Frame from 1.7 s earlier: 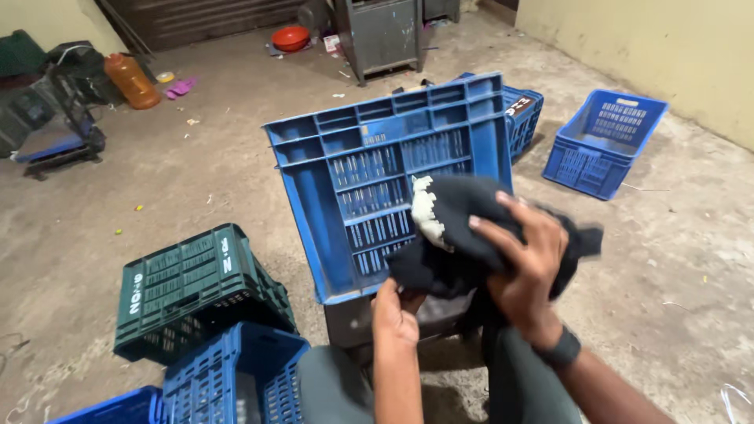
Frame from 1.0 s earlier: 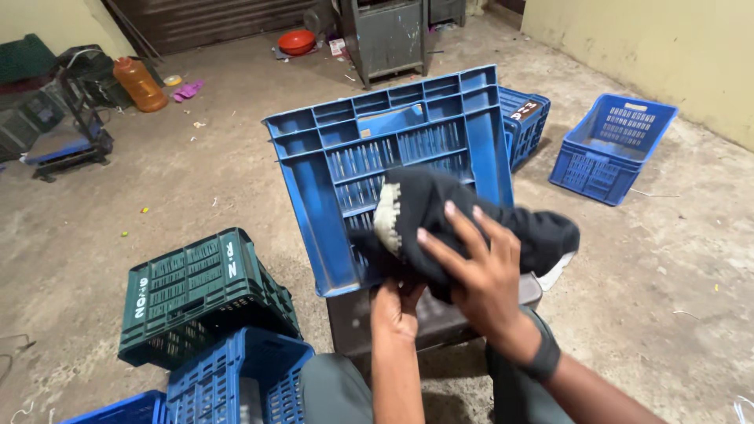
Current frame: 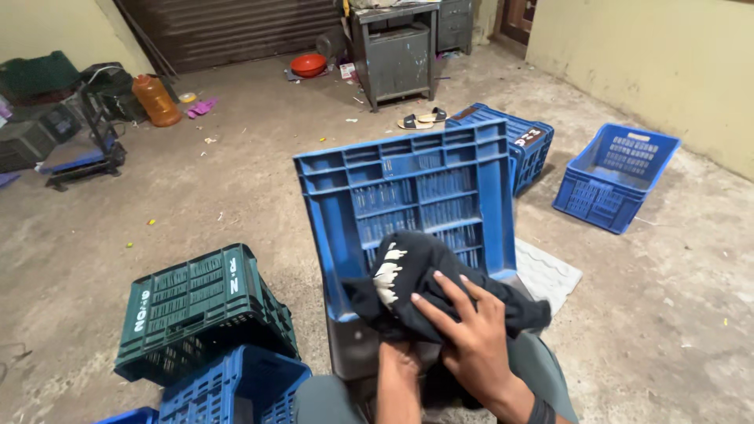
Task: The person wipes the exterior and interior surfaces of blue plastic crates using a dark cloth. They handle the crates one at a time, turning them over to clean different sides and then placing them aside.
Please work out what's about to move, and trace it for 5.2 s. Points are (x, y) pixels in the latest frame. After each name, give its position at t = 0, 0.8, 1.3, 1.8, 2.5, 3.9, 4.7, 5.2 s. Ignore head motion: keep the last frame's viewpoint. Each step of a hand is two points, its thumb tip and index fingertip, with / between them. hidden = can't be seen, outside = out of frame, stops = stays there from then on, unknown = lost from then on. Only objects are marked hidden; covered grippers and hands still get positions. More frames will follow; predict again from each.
dark cloth with white print: (436, 289) (390, 244) (402, 211) (415, 297) (441, 287) (499, 183) (488, 181) (427, 300)
blue slotted plastic crate: (409, 214) (410, 210) (419, 217) (418, 220) (405, 219) (398, 234) (398, 235) (406, 217)
left hand: (412, 288)/(416, 279) (409, 290)/(414, 288) (417, 293)/(416, 287) (403, 302)/(406, 283) (393, 293)/(404, 286) (408, 308)/(408, 309) (417, 315)/(417, 312) (405, 307)/(417, 293)
right hand: (447, 334)/(415, 297) (382, 268)/(348, 248) (393, 225)/(364, 203) (423, 324)/(390, 314) (448, 311)/(419, 295) (519, 214)/(511, 185) (503, 213)/(497, 182) (435, 332)/(416, 304)

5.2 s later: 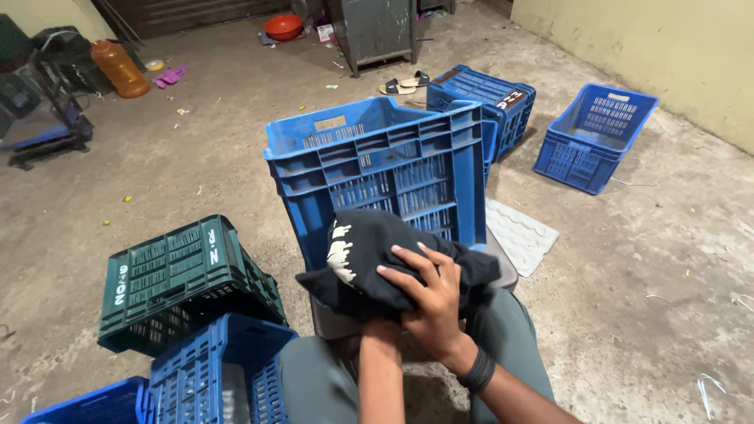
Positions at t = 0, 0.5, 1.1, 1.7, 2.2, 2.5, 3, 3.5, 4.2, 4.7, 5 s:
dark cloth with white print: (395, 261) (359, 188) (487, 259) (561, 217) (453, 302) (536, 191) (586, 225) (566, 185) (414, 237) (462, 221) (493, 238)
blue slotted plastic crate: (379, 183) (396, 192) (402, 193) (398, 215) (397, 208) (385, 197) (362, 175) (402, 208) (398, 211) (407, 202) (423, 208)
left hand: (381, 271)/(393, 257) (398, 278)/(405, 269) (415, 285)/(418, 281) (427, 363)/(444, 357) (310, 227)/(324, 241) (474, 290)/(475, 262) (329, 197)/(312, 188) (530, 361)/(540, 353) (379, 331)/(389, 317) (404, 306)/(404, 297) (399, 315)/(402, 298)
right hand: (404, 292)/(382, 265) (373, 229)/(342, 207) (509, 278)/(482, 259) (598, 239)/(595, 207) (469, 316)/(495, 297) (561, 169)/(559, 164) (607, 220)/(607, 210) (572, 210)/(582, 162) (416, 251)/(402, 219) (473, 226)/(453, 196) (513, 240)/(493, 204)

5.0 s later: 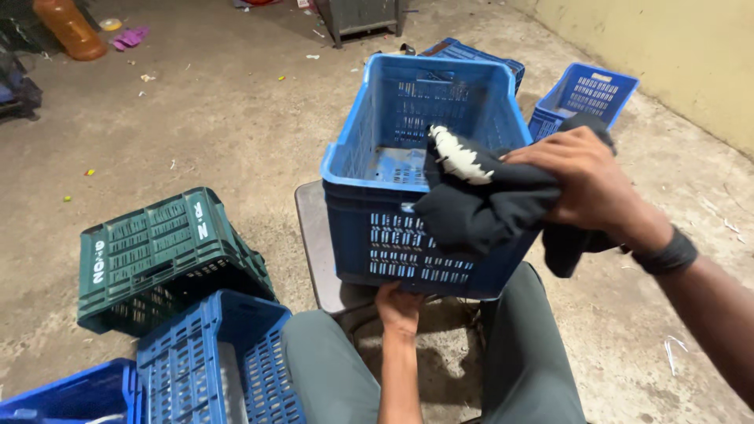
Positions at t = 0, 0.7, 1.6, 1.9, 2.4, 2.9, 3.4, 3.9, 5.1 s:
dark cloth with white print: (507, 198) (639, 105) (487, 212) (485, 134) (490, 226) (497, 80) (485, 222) (467, 77) (435, 222)
blue slotted plastic crate: (426, 174) (411, 147) (366, 157) (376, 163) (381, 160) (383, 163) (394, 155) (394, 174) (396, 151)
left hand: (397, 284)/(399, 267) (397, 236)/(394, 233) (395, 227)/(393, 224) (399, 234)/(399, 231) (392, 243)/(393, 240) (401, 243)/(404, 237) (405, 236)/(409, 227) (418, 254)/(413, 253) (388, 240)/(399, 229)
right hand: (526, 200)/(508, 163) (682, 70)/(747, 27) (497, 243)/(485, 194) (504, 167)/(509, 115) (507, 256)/(486, 210) (510, 128)/(509, 70) (496, 244)/(481, 204) (474, 111)/(457, 66) (428, 255)/(408, 235)

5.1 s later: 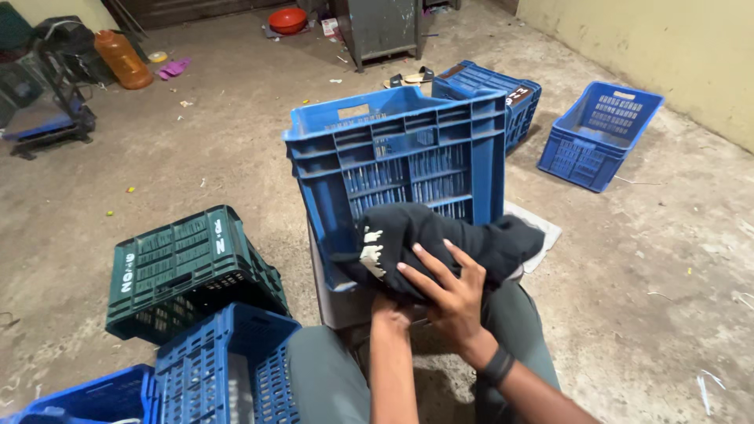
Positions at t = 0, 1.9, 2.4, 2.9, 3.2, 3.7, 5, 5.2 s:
dark cloth with white print: (430, 250) (392, 221) (413, 238) (456, 147) (428, 221) (449, 183) (420, 249) (423, 234)
blue slotted plastic crate: (401, 177) (405, 175) (394, 177) (397, 191) (394, 185) (386, 195) (389, 185) (393, 186)
left hand: (392, 264)/(403, 253) (407, 262)/(403, 258) (392, 269)/(403, 255) (405, 273)/(405, 270) (394, 271)/(403, 265) (401, 286)/(402, 284) (388, 277)/(400, 264) (394, 281)/(401, 270)
right hand: (424, 283)/(403, 262) (385, 265)/(360, 260) (407, 269)/(386, 261) (467, 167)/(456, 146) (415, 255)/(398, 241) (447, 210)/(431, 198) (411, 286)/(390, 267) (420, 255)/(397, 241)

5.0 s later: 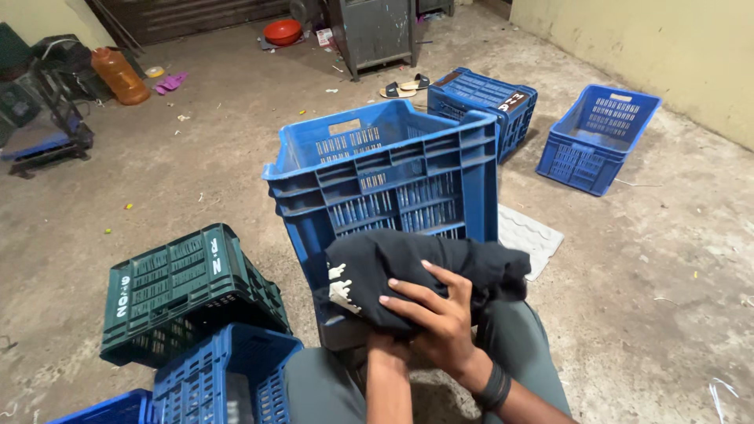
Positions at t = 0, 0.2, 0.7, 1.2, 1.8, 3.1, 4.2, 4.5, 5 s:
dark cloth with white print: (418, 273) (421, 259) (370, 263) (358, 220) (411, 198) (343, 311) (388, 234) (389, 212) (424, 196)
blue slotted plastic crate: (386, 200) (391, 201) (386, 196) (392, 198) (374, 188) (389, 195) (391, 192) (393, 211) (401, 217)
left hand: (388, 295)/(400, 281) (395, 298)/(401, 287) (403, 293)/(402, 286) (405, 285)/(403, 275) (389, 269)/(385, 258) (413, 287)/(412, 285) (414, 291)/(419, 281) (420, 298)/(421, 287) (430, 303)/(410, 286)
right hand: (409, 312)/(387, 294) (418, 280)/(393, 268) (355, 298)/(330, 293) (345, 260)/(317, 253) (420, 230)/(400, 207) (332, 327)/(302, 294) (396, 253)/(368, 221) (396, 249)/(370, 214) (416, 236)/(402, 211)

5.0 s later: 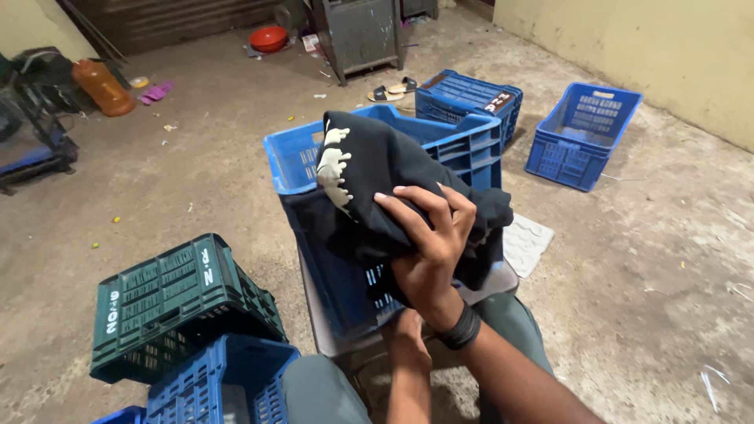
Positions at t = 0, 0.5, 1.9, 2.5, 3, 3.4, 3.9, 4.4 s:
dark cloth with white print: (401, 194) (480, 276) (565, 287) (594, 308) (620, 298) (671, 312) (609, 189) (534, 158)
blue slotted plastic crate: (386, 214) (362, 210) (591, 217) stops
blue perforated plastic crate: (220, 386) (220, 386) (219, 373) (153, 382) (306, 200) (427, 215) (422, 217) (412, 194)
left hand: (417, 300)/(397, 284) (408, 292)/(391, 285) (226, 362)/(248, 347) outside (339, 252)/(305, 225) (435, 295)/(420, 276) (412, 309)/(407, 300) (311, 230)/(299, 215)
right hand: (395, 235)/(379, 211) (510, 301)/(510, 263) (582, 306)/(599, 284) (618, 321)/(620, 301) (642, 314)/(646, 282) (690, 326)/(694, 292) (624, 191)/(627, 176) (551, 177)/(565, 122)

